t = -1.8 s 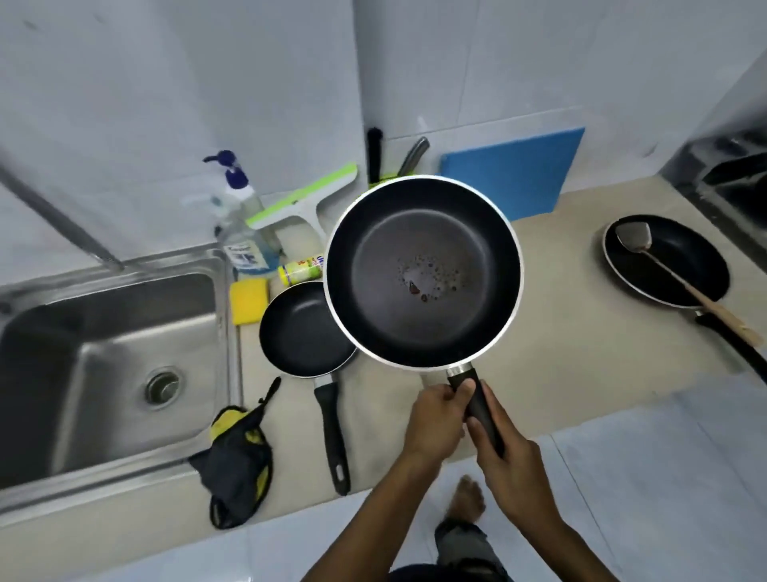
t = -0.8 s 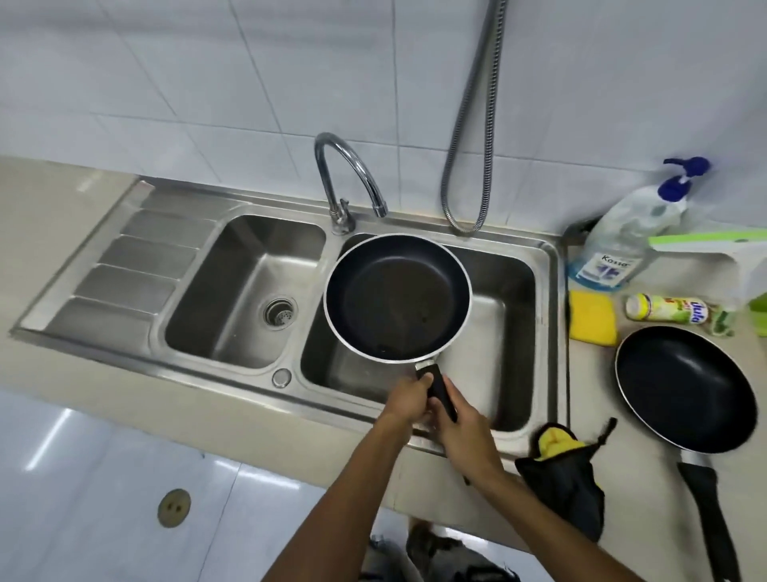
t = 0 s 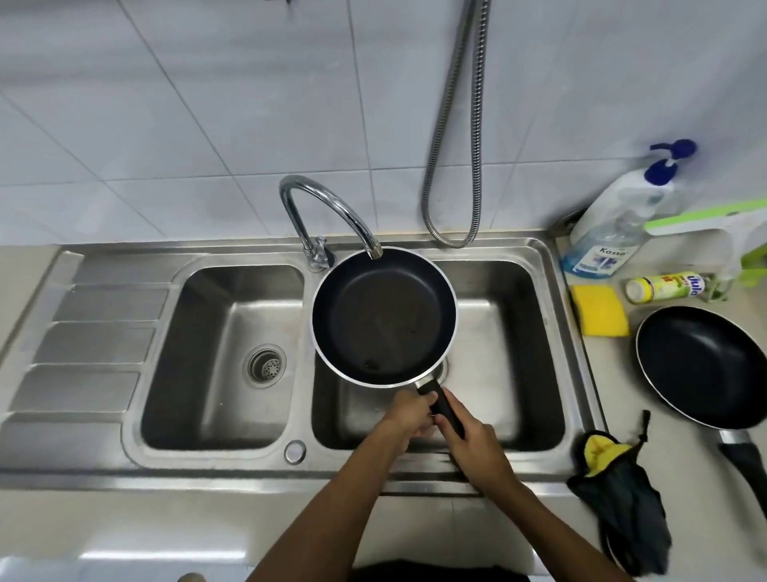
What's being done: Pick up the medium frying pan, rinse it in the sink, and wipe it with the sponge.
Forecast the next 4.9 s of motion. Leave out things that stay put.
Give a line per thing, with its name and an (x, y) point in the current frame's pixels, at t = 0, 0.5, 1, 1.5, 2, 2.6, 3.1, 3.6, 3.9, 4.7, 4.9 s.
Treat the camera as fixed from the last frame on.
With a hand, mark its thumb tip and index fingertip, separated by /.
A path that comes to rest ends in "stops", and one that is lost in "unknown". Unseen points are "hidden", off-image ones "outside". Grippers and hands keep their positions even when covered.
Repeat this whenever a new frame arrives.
chrome faucet lever: (320, 248) (323, 257) (326, 266) (326, 268) (326, 268) (322, 258) (321, 253) stops
left hand: (433, 395)/(437, 403) (351, 254)/(335, 224) (345, 315)/(323, 285) (345, 316)/(323, 284) (342, 317)/(324, 285) (301, 278)/(314, 271) (324, 266)/(327, 232) (423, 404)/(429, 416) (435, 389)/(453, 403) (430, 381)/(447, 397) (434, 380)/(443, 402)
right hand: (435, 414)/(439, 384) (438, 416)/(447, 384) (438, 417)/(449, 383) (437, 418)/(446, 383) (437, 417)/(447, 383) (437, 416)/(448, 382) (437, 419)/(448, 385) (438, 416)/(447, 383) (441, 422)/(453, 395) (580, 319)/(605, 301) (584, 324)/(600, 308)

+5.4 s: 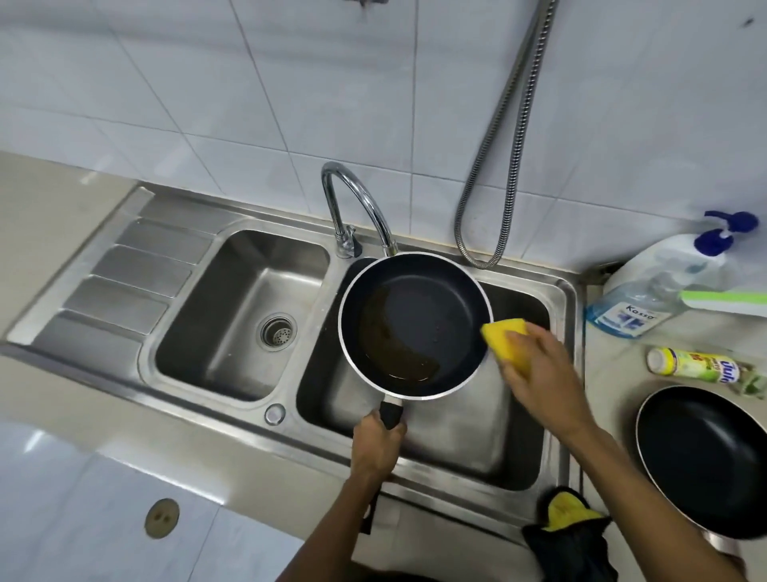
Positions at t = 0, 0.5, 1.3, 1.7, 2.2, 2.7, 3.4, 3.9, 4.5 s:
medium black frying pan with white rim: (415, 326) (445, 340) (420, 343) (431, 349) (417, 337) (422, 339) (416, 330) (433, 353) (422, 347)
yellow sponge with green scouring side: (507, 342) (406, 320) (425, 296) (400, 371) (451, 334) (426, 294) (430, 290) (381, 342) (447, 367)
left hand: (402, 423)/(395, 426) (394, 436)/(384, 440) (356, 422)/(348, 422) (361, 420)/(351, 420) (357, 421)/(351, 417) (360, 420)/(351, 418) (356, 409)/(350, 409) (368, 423)/(358, 421) (368, 423)/(353, 422)
right hand: (505, 368)/(512, 336) (409, 344)/(405, 318) (425, 318)/(424, 294) (397, 417)/(398, 384) (449, 354)/(452, 328) (427, 317)/(428, 288) (438, 316)/(431, 280) (388, 368)/(374, 335) (457, 393)/(446, 354)

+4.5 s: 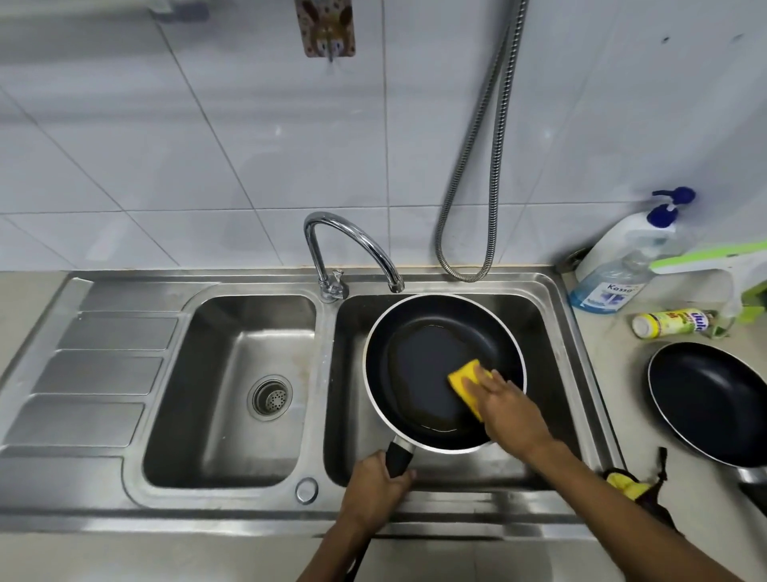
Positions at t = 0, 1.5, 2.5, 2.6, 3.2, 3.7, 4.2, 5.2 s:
medium black frying pan with white rim: (445, 373) (461, 378) (446, 378) (435, 377) (387, 373) (382, 381) (392, 383) (422, 377)
yellow sponge with green scouring side: (469, 385) (389, 377) (468, 361) (465, 370) (490, 356) (505, 337) (499, 341) (595, 326)
left hand: (415, 468)/(399, 472) (415, 480)/(407, 484) (408, 475)/(400, 478) (402, 473)/(394, 479) (373, 483)/(362, 493) (374, 496)/(365, 507) (381, 496)/(371, 511) (416, 486)/(403, 499)
right hand: (487, 409)/(464, 373) (402, 404)/(385, 371) (465, 380)/(474, 349) (462, 375)/(476, 344) (489, 328)/(481, 332) (498, 329)/(491, 349) (490, 334)/(485, 352) (585, 342)/(607, 320)

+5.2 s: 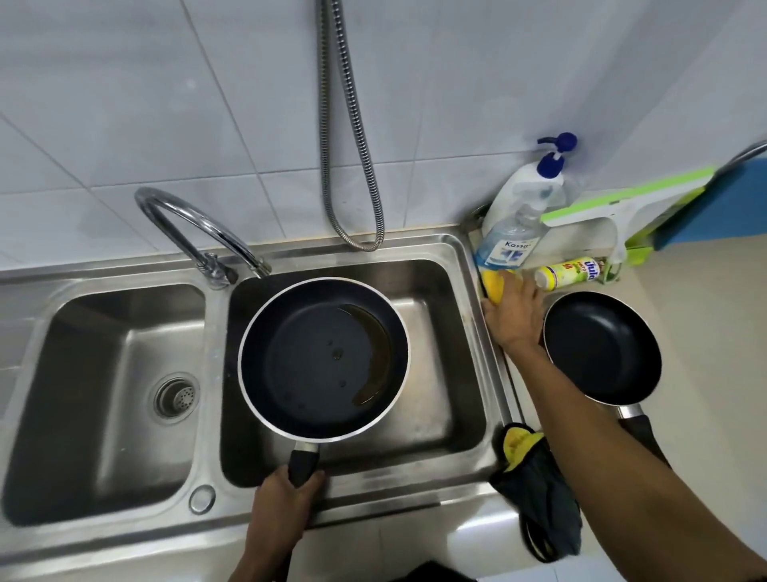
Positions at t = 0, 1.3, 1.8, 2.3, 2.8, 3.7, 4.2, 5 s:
medium black frying pan with white rim: (324, 359) (302, 355) (290, 338) (297, 331) (294, 326) (295, 324) (311, 338) (297, 333)
chrome faucet lever: (213, 265) (213, 265) (213, 265) (213, 265) (213, 265) (216, 277) (218, 284) (213, 294)
left hand: (320, 473)/(307, 489) (329, 441)/(366, 453) (339, 419)/(364, 430) (349, 412)/(369, 423) (344, 408)/(356, 427) (230, 288)/(219, 253) (240, 328)/(228, 306) (365, 413)/(380, 424)
right hand: (486, 302)/(507, 277) (354, 477)/(325, 501) (349, 452)/(344, 424) (349, 448)/(350, 416) (341, 435)/(344, 400) (336, 439)/(347, 400) (356, 450)/(364, 414) (355, 459)/(357, 423)

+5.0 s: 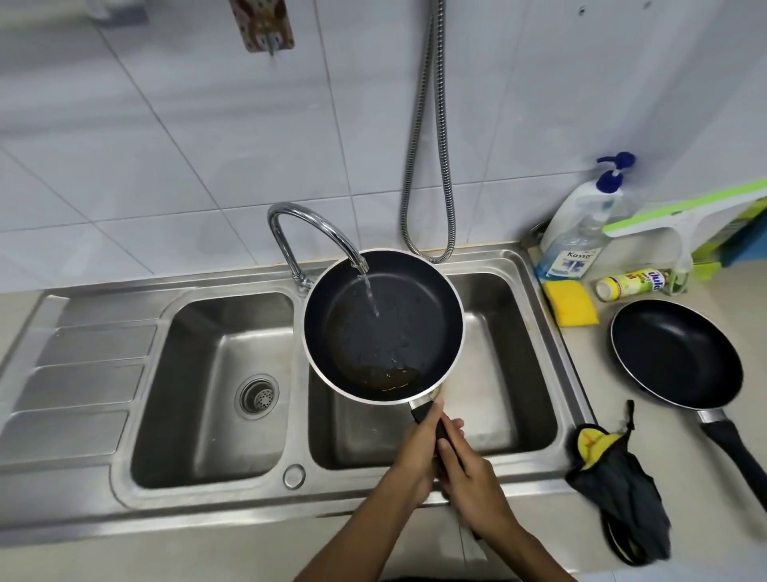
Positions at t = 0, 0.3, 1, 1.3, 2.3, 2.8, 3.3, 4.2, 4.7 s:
medium black frying pan with white rim: (383, 326) (397, 320) (397, 331) (401, 314) (419, 314) (427, 302) (399, 317) (390, 325) (411, 340)
left hand: (445, 401)/(456, 415) (455, 398)/(463, 417) (457, 404)/(473, 428) (459, 389)/(474, 413) (487, 381)/(498, 413) (501, 376)/(496, 406) (446, 404)/(463, 409) (444, 416)/(456, 422) (462, 430)/(473, 440)
right hand: (439, 439)/(439, 407) (454, 434)/(451, 402) (458, 437)/(457, 404) (459, 424)/(457, 389) (479, 436)/(495, 386) (488, 444)/(497, 385) (454, 430)/(450, 396) (448, 437)/(446, 406) (465, 457)/(464, 423)

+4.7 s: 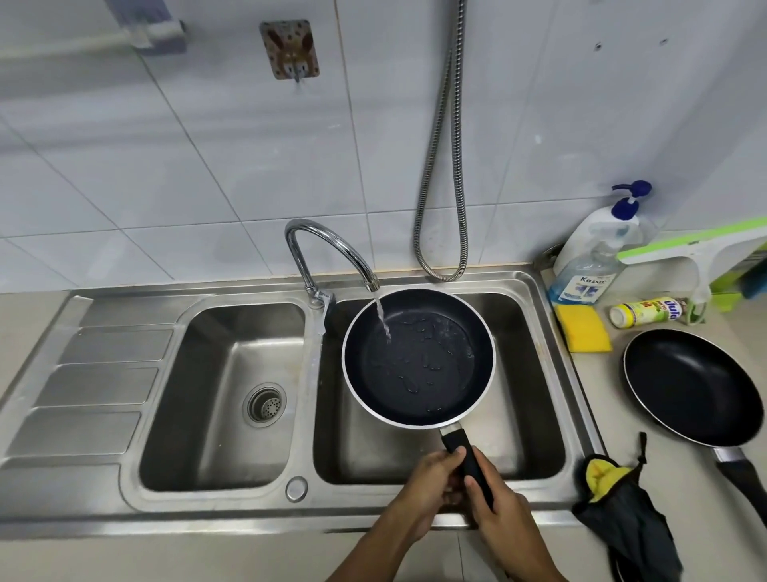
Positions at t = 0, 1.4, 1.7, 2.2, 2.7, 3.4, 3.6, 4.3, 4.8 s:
medium black frying pan with white rim: (418, 358) (416, 337) (424, 329) (431, 316) (451, 319) (422, 375) (433, 371) (460, 379) (467, 359)
dark grey and yellow cloth: (627, 518) (627, 518) (627, 518) (627, 518) (627, 518) (627, 518) (621, 489) (455, 374) (478, 289)
chrome faucet lever: (325, 307) (326, 305) (317, 290) stops
left hand: (466, 453)/(477, 463) (325, 322)/(331, 323) (327, 295)/(323, 293) (348, 309)/(345, 305) (429, 423)/(431, 421) (486, 455)/(488, 475) (489, 466)/(486, 492) (488, 499)/(467, 526) (472, 491)/(448, 508)
right hand: (467, 481)/(468, 445) (471, 458)/(477, 417) (495, 444)/(501, 397) (531, 427)/(528, 375) (547, 465)/(542, 406) (495, 496)/(491, 495) (586, 525)/(587, 491) (492, 413)/(471, 371) (470, 331)/(468, 302)

